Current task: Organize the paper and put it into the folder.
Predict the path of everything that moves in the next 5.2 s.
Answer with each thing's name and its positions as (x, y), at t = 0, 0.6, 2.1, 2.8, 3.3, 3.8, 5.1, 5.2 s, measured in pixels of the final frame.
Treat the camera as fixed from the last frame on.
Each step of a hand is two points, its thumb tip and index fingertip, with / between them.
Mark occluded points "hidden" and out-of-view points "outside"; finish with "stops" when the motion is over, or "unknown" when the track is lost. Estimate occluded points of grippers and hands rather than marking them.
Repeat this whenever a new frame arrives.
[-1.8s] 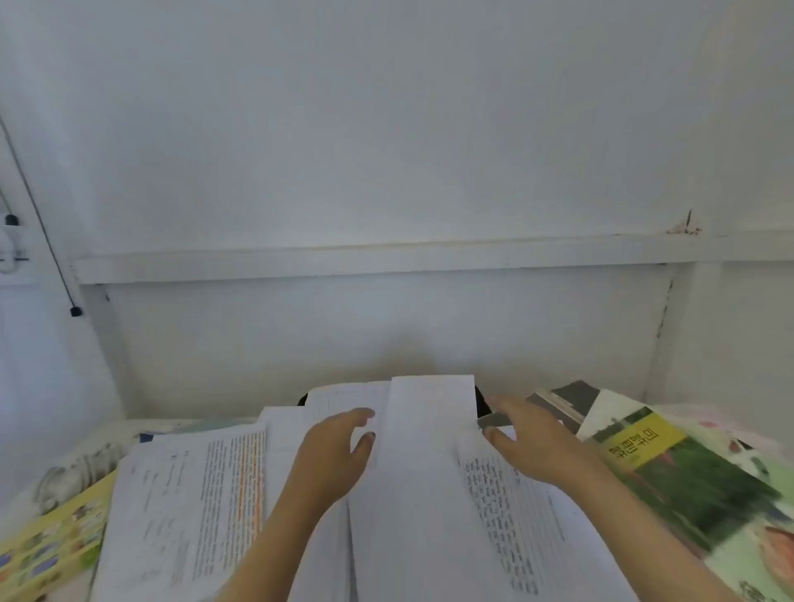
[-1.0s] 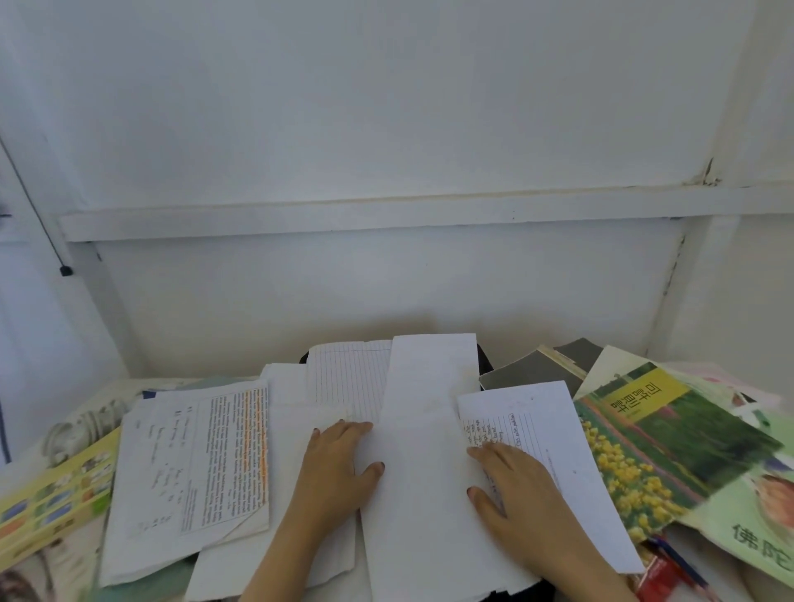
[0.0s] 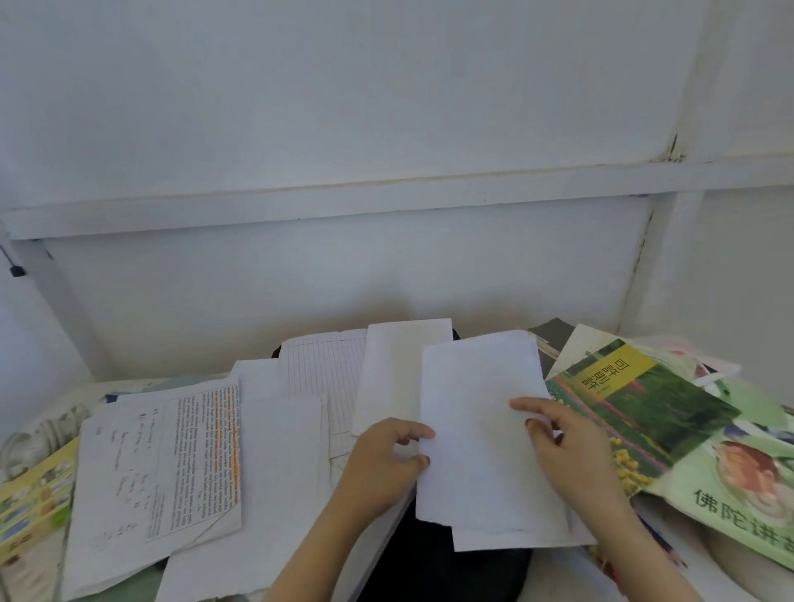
stack of white papers: (486, 432) (503, 459) (380, 385) (336, 382) (339, 394) (317, 403) (110, 488) (118, 479)
printed paper sheet: (515, 539) (522, 554) hidden hidden hidden hidden hidden hidden
left hand: (423, 453)/(435, 431) (453, 458)/(461, 432) (356, 392)/(368, 366) (345, 387)/(316, 307) (336, 401)/(337, 356) (310, 455)/(329, 413) (139, 498)/(132, 462) (146, 487)/(143, 454)
right hand: (530, 417)/(507, 401) (531, 434)/(522, 415) (428, 405)/(420, 379) (402, 370)/(402, 310) (414, 395)/(405, 344) (397, 429)/(375, 420) (230, 467)/(194, 444) (242, 457)/(210, 436)

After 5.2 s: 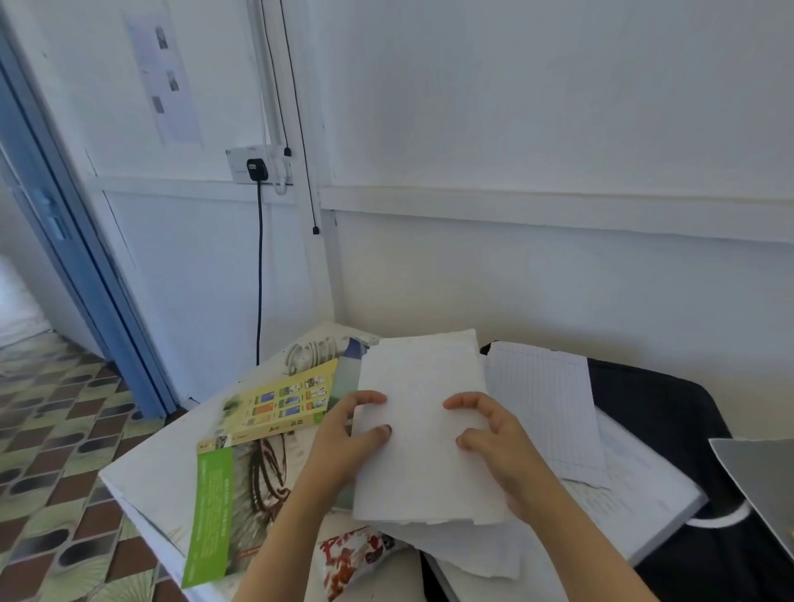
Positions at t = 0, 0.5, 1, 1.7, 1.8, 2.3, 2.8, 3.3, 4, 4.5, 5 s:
stack of white papers: (424, 429) (472, 495) (480, 505) (517, 413) (535, 406) (554, 455) (564, 414) (540, 420) (542, 424) (553, 434) (548, 464)
left hand: (384, 428)/(388, 401) (410, 459)/(432, 438) (418, 475)/(423, 448) (465, 436)/(488, 391) (477, 429)/(502, 379) (512, 421)/(526, 345) (495, 399)/(534, 380) (496, 463)/(527, 447) (500, 438)/(510, 402) (526, 436)/(520, 406) (518, 440)/(512, 409)
right hand: (459, 440)/(440, 409) (513, 495)/(501, 481) (506, 484)/(501, 468) (559, 439)/(546, 401) (573, 431)/(565, 381) (590, 408)/(602, 346) (631, 419)/(601, 409) (588, 479)/(564, 465) (585, 440)/(564, 419) (589, 440)/(575, 419) (590, 445)/(581, 425)

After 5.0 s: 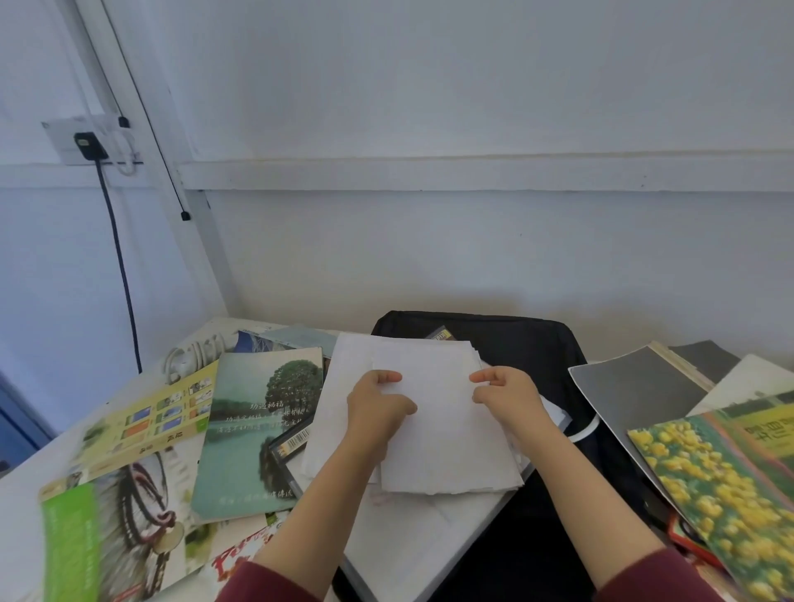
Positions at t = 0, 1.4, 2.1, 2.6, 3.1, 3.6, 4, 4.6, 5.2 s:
stack of white papers: (440, 420) (404, 390) (409, 387) (407, 387) (419, 391) (443, 438) (539, 428) (594, 426) (509, 400)
clear-cover folder with black spine: (419, 509) (419, 509) (419, 509) (419, 509) (419, 509) (419, 509) (419, 509) (416, 468) (388, 465)
left hand: (411, 403)/(404, 375) (374, 368)/(372, 304) (374, 361)/(357, 300) (375, 383)/(335, 315) (372, 425)/(388, 398) (387, 448)/(407, 409) (435, 445)/(433, 408) (414, 485)/(452, 498) (291, 326)/(322, 312)
right hand: (475, 394)/(467, 377) (434, 353)/(435, 289) (447, 345)/(448, 286) (441, 375)/(484, 299) (460, 407)/(437, 394) (483, 438)/(461, 409) (580, 450)/(566, 405) (637, 458)/(632, 412) (552, 422)/(544, 379)

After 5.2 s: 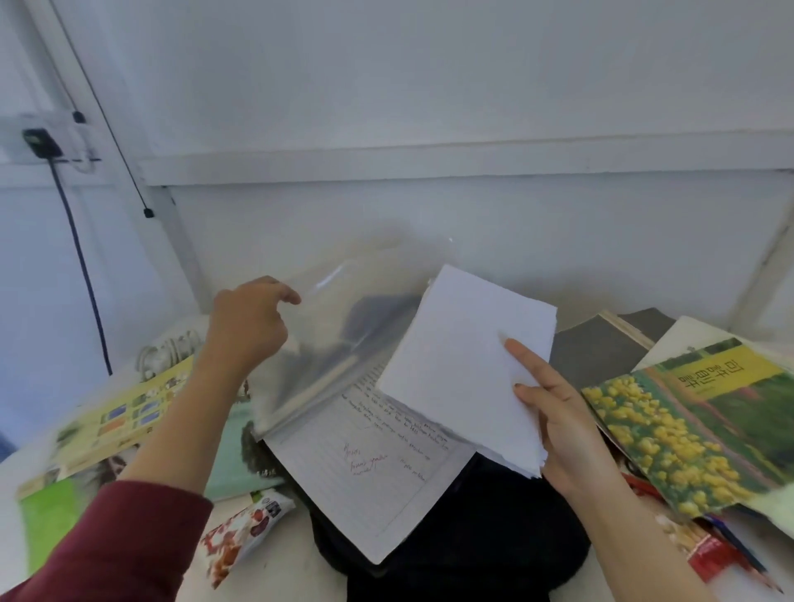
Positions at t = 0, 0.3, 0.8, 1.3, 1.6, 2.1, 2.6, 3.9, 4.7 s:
stack of white papers: (474, 366) (428, 380) (392, 387) (389, 375) (379, 366) (364, 361) (332, 334) (272, 309) (269, 325)
clear-cover folder with black spine: (366, 434) (352, 449) (332, 448) (335, 445) (336, 444) (352, 438) (359, 423) (352, 393) (366, 421)
left hand: (266, 311)/(295, 298) (257, 327)/(228, 302) (276, 338)/(270, 316) (279, 363)/(280, 333) (265, 352)/(281, 332) (257, 397)/(270, 334) (262, 409)/(272, 329) (264, 411)/(269, 327) (216, 363)/(167, 349)
right hand: (512, 383)/(503, 344) (465, 391)/(452, 356) (425, 399)/(411, 363) (421, 393)/(409, 356) (412, 383)/(402, 345) (399, 377)/(383, 345) (357, 351)/(357, 315) (304, 326)/(316, 312) (328, 396)/(337, 361)

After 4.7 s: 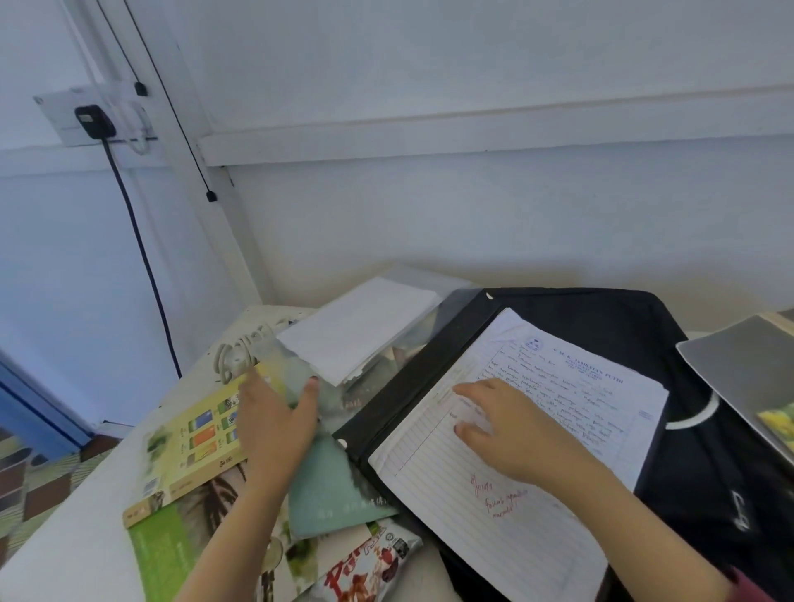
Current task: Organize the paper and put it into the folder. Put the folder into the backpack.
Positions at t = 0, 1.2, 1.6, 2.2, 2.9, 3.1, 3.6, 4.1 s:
stack of white papers: (362, 328) (572, 385) (543, 441) (521, 442) (526, 460) (569, 485) outside outside
clear-cover folder with black spine: (496, 447) (581, 496) (552, 483) (529, 482) (521, 488) (554, 517) outside outside
black backpack: (670, 447) (670, 447) (670, 447) (670, 447) (670, 447) (670, 447) (670, 447) (527, 425)
left hand: (312, 373)/(256, 356) (518, 457)/(529, 463) (526, 573)/(535, 493) (446, 451)/(454, 422) (442, 486)/(455, 397) (448, 523)/(490, 418) (525, 558)/(561, 546) (541, 595)/(584, 576)
right hand: (450, 417)/(449, 372) (702, 376)/(637, 369) (636, 454)/(624, 427) (628, 475)/(643, 438) (611, 512)/(606, 449) (657, 560)/(660, 483) outside outside

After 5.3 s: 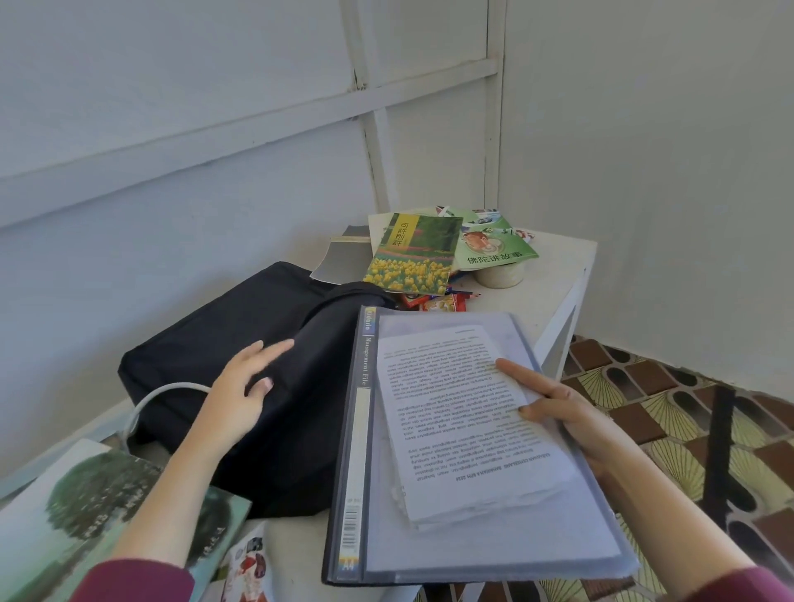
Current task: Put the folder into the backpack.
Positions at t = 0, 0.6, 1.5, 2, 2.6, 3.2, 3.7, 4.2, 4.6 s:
stack of white papers: (465, 420) (473, 448) (359, 430) (351, 425) (348, 413) (339, 404) (328, 393) (315, 380) (338, 382)
clear-cover folder with black spine: (465, 447) (482, 477) (372, 457) (365, 449) (360, 442) (346, 427) (328, 413) (310, 400) (332, 394)
black backpack: (267, 385) (264, 377) (257, 358) (259, 362) (258, 369) (267, 375) (268, 377) (271, 377) (288, 386)
left hand: (266, 378)/(299, 342) (292, 401)/(299, 346) (269, 385)/(277, 331) (272, 390)/(278, 334) (268, 386)/(271, 331) (268, 386)/(268, 329) (266, 381)/(267, 323) (265, 378)/(269, 321) (295, 380)/(300, 340)
right hand: (534, 427)/(490, 364) (537, 437)/(488, 380) (406, 382)/(387, 369) (459, 433)/(438, 418) (449, 396)/(420, 372) (425, 386)/(406, 362) (404, 380)/(384, 360) (373, 366)/(365, 344) (404, 337)/(394, 339)

